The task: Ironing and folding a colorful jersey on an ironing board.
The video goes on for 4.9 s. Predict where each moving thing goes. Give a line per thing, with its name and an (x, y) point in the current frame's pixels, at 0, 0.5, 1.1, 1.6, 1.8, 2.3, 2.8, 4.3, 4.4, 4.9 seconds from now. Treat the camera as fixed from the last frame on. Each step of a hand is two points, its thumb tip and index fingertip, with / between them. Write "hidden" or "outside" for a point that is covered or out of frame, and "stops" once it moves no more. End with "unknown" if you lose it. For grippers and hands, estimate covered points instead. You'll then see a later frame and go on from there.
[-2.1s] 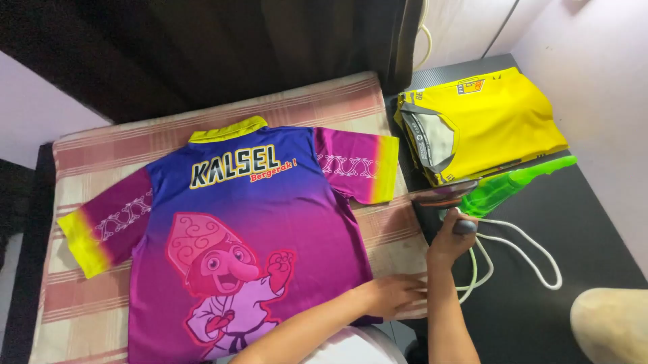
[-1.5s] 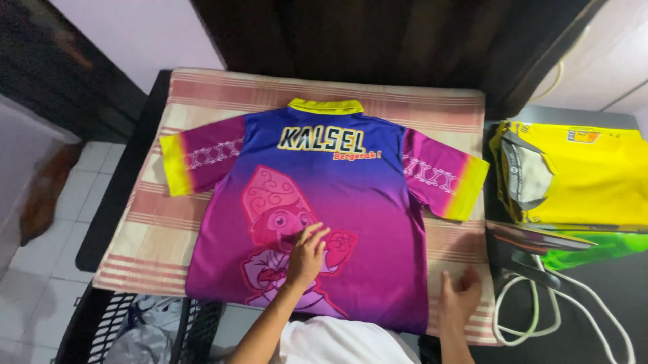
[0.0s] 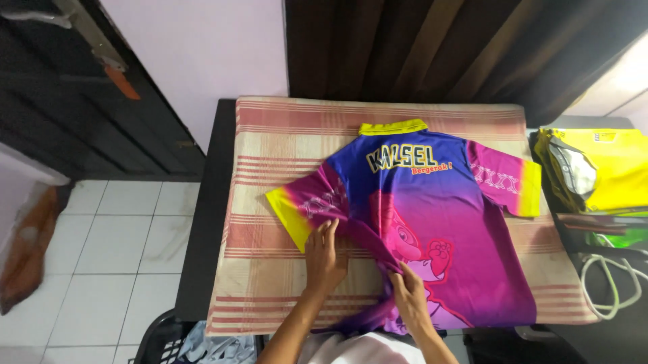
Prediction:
purple and blue jersey with yellow trim: (425, 224) (453, 225) (421, 227) (398, 240) (391, 233) (422, 45) (389, 158) (396, 178) stops
left hand: (349, 249)/(337, 220) (368, 200)/(367, 190) (259, 191)/(266, 192) (321, 275)/(320, 261) (311, 235)/(309, 223) (355, 32)/(359, 25) (329, 223)/(340, 203) (310, 179)/(306, 181) (307, 171)/(305, 174) (295, 171)/(299, 176)
right hand: (390, 271)/(382, 266) (487, 287)/(485, 262) (638, 258)/outside unknown

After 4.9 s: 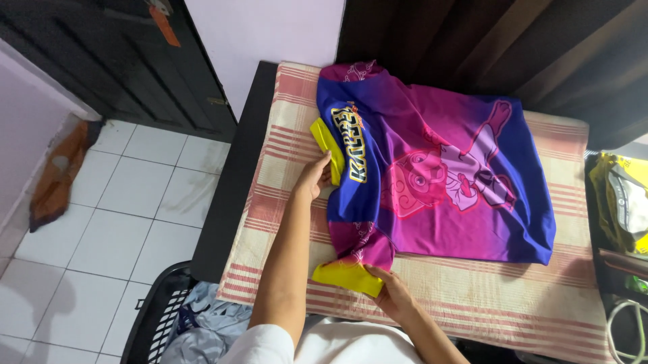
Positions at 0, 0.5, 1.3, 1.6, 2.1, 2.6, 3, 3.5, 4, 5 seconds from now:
purple and blue jersey with yellow trim: (433, 177) (426, 174) (419, 176) (431, 174) (427, 175) (424, 173) (432, 170) (447, 167) (471, 157) (457, 165)
left hand: (330, 152)/(334, 157) (302, 149)/(279, 140) (297, 232)/(290, 229) (301, 231)/(288, 227) (286, 219)/(277, 214) (380, 190)/(388, 176) (531, 257)/(526, 242) (549, 274)/(556, 265) (556, 265)/(562, 261) (570, 266)/(569, 263)
right hand: (368, 270)/(364, 268) (365, 285)/(362, 286) (453, 248)/(455, 242) (536, 238)/(564, 244) (552, 271)/(562, 273) (548, 247)/(555, 258) (545, 201)/(560, 207) (537, 150)/(540, 147) (577, 127)/(586, 103) (551, 114)/(554, 118)

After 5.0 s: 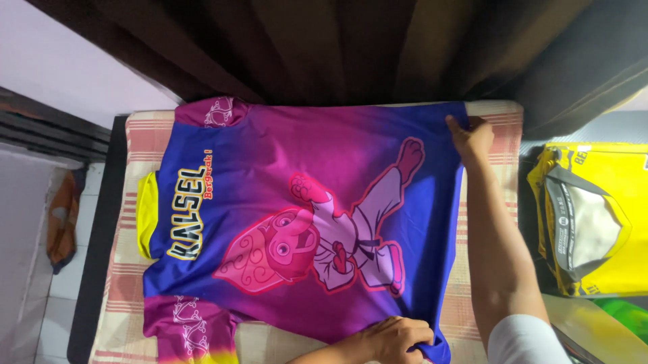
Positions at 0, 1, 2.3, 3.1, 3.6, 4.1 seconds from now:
purple and blue jersey with yellow trim: (304, 220) (292, 234) (288, 229) (289, 239) (287, 242) (268, 248)
left hand: (422, 356)/(429, 347) (249, 298)/(250, 291) (166, 313)/(147, 316) (203, 307)/(185, 297) (153, 274)/(140, 279) (134, 246)/(142, 255)
right hand: (446, 117)/(458, 118) (332, 346)/(332, 321) (449, 317)/(465, 322) (447, 332)/(468, 306) (357, 331)/(357, 312) (325, 338)/(318, 317)

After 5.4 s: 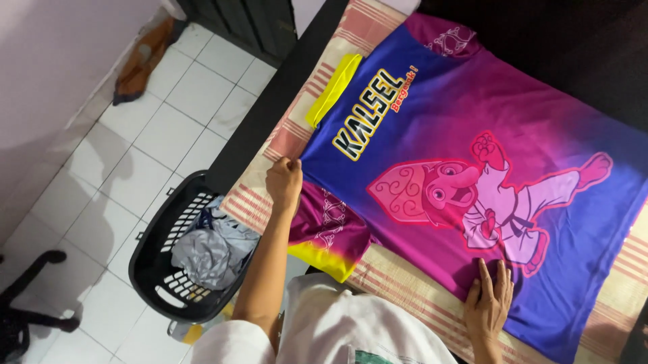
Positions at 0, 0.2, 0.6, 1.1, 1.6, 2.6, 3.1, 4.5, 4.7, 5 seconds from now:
purple and blue jersey with yellow trim: (461, 182) (464, 184) (468, 180) (461, 182) (459, 197) (472, 179) (472, 179) (474, 184) (478, 175) (473, 169)
left hand: (297, 161)/(297, 168) (302, 165)/(294, 171) (308, 214)/(298, 214) (321, 250)/(311, 246) (310, 272)/(312, 261) (375, 136)/(366, 129) (330, 158)/(321, 158) (402, 216)/(408, 193) (403, 219)/(409, 194) (432, 239)/(440, 214)
right hand: (478, 283)/(483, 262) (471, 293)/(480, 272) (497, 322)/(496, 302) (541, 354)/(538, 334) outside (605, 286)/(635, 285) (599, 303)/(603, 295) (512, 268)/(523, 249) (534, 278)/(546, 259) (571, 289)/(582, 271)

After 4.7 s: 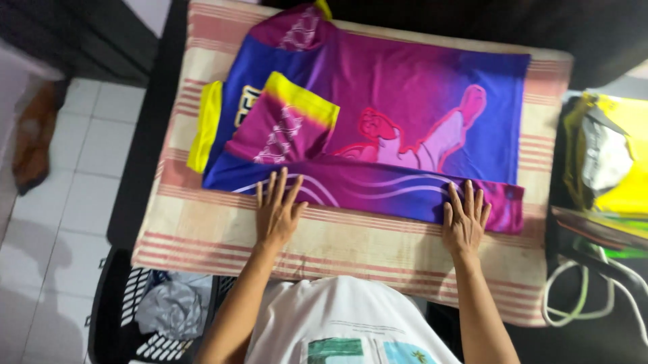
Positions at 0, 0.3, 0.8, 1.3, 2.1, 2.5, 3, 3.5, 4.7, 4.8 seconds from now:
grey clothes iron with white cord: (602, 235) (602, 235) (602, 235) (602, 235) (606, 241) (502, 210) (444, 207) (452, 213) (453, 221) (431, 217)
left hand: (307, 201)/(301, 177) (340, 209)/(337, 184) (362, 212)/(364, 186) (375, 206)/(379, 179) (408, 223)/(418, 194) (390, 217)/(387, 187) (361, 216)/(362, 189) (343, 217)/(345, 189) (346, 220)/(344, 189) (342, 219)/(338, 188)
right hand: (446, 206)/(449, 185) (480, 203)/(481, 183) (499, 182)/(504, 176) (469, 206)/(487, 188) (627, 254)/(642, 262) (521, 208)/(538, 208) (442, 210)/(449, 196) (453, 211)/(461, 198) (457, 224)/(465, 210) (431, 219)/(439, 206)

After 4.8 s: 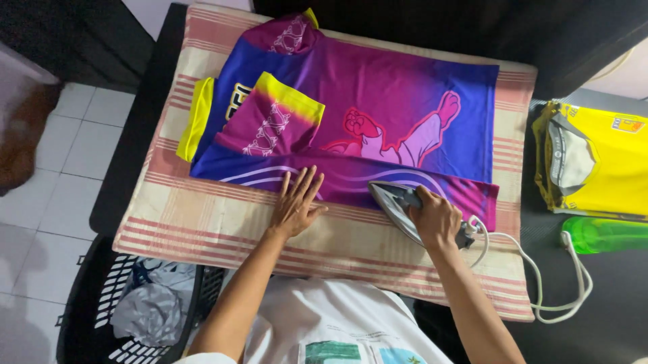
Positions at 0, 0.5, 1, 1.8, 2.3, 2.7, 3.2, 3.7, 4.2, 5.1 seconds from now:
grey clothes iron with white cord: (413, 212) (319, 191) (275, 182) (237, 177) (233, 173) (233, 173) (239, 169) (242, 171) (236, 172) (233, 175)
left hand: (326, 207)/(323, 176) (245, 192)/(246, 168) (181, 178)/(180, 157) (161, 170)/(161, 161) (168, 168)/(167, 170) (169, 167)/(167, 170) (167, 166)/(163, 170) (164, 167)/(159, 170) (169, 168)/(165, 171) (168, 169)/(167, 168)
right hand: (411, 209)/(419, 196) (311, 190)/(315, 175) (268, 178)/(271, 164) (229, 175)/(230, 163) (226, 174)/(225, 159) (229, 176)/(224, 159) (234, 165)/(235, 151) (237, 166)/(236, 152) (231, 171)/(230, 157) (228, 176)/(224, 159)

